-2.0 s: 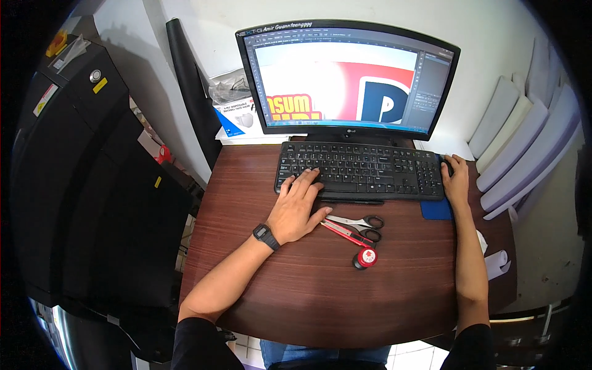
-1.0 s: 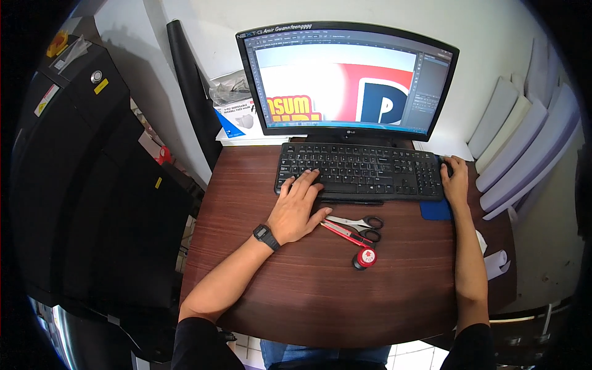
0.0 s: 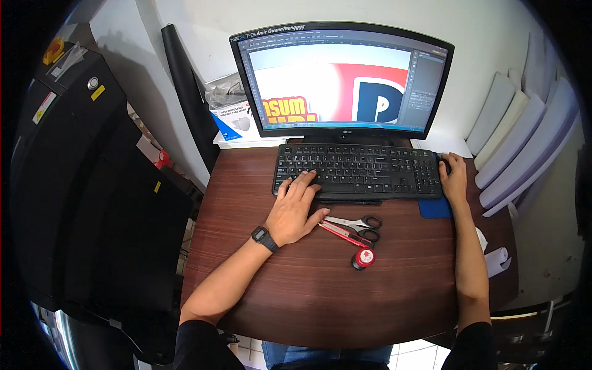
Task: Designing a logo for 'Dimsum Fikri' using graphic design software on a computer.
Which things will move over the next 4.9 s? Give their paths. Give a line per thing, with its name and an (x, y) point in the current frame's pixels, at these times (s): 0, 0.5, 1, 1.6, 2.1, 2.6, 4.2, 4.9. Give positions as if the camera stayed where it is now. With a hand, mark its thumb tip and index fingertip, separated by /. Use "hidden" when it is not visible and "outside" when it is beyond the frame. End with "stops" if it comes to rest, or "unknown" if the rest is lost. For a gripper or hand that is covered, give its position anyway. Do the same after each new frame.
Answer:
right hand: (442, 162)/(444, 155) (442, 162)/(444, 154) (442, 163)/(443, 156) (442, 164)/(444, 156) (438, 166)/(436, 163) (439, 166)/(438, 164) outside/(214, 366) outside/(210, 369)

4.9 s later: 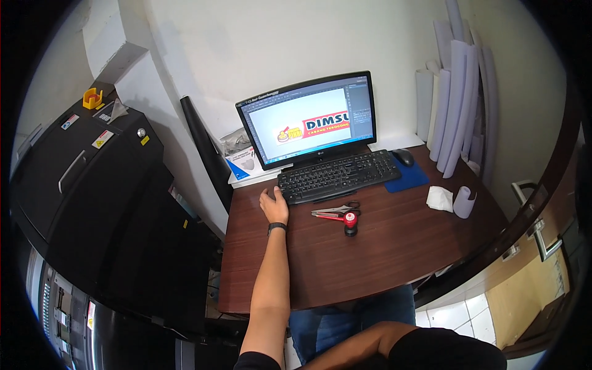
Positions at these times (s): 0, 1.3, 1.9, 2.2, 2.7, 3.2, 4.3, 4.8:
left hand: (277, 186)/(267, 188) (304, 208)/(300, 195) stops
right hand: (253, 367)/(249, 368) (403, 145)/(406, 145) (406, 150)/(410, 144) (404, 153)/(406, 148) (403, 159)/(402, 151) stops

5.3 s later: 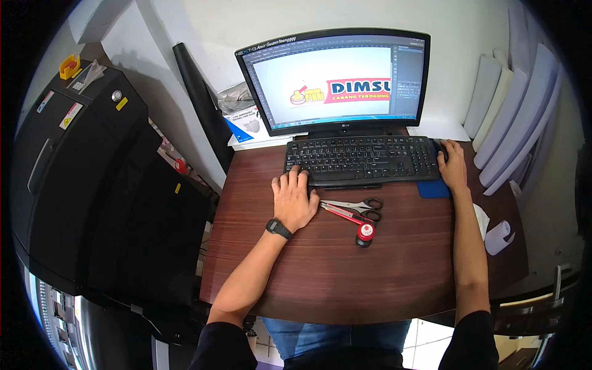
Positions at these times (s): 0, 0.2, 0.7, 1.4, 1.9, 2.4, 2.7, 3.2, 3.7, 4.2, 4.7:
right hand: (442, 153)/(444, 141) (442, 153)/(444, 141) (442, 152)/(446, 140) (439, 164)/(444, 140) (440, 161)/(447, 136) (445, 147)/(452, 133) stops

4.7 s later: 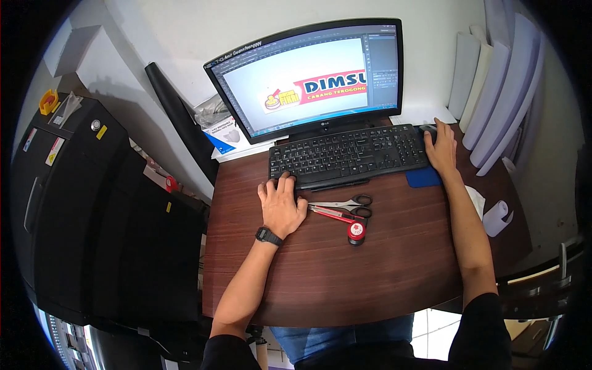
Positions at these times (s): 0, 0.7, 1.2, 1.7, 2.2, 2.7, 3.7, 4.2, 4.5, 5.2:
left hand: (300, 199)/(292, 178) (300, 197)/(292, 176) (301, 197)/(294, 176) (300, 196)/(290, 176) (299, 196)/(292, 174) (300, 196)/(291, 174) (299, 199)/(292, 179) (299, 198)/(292, 178) (298, 197)/(291, 178) (289, 188)/(277, 174)

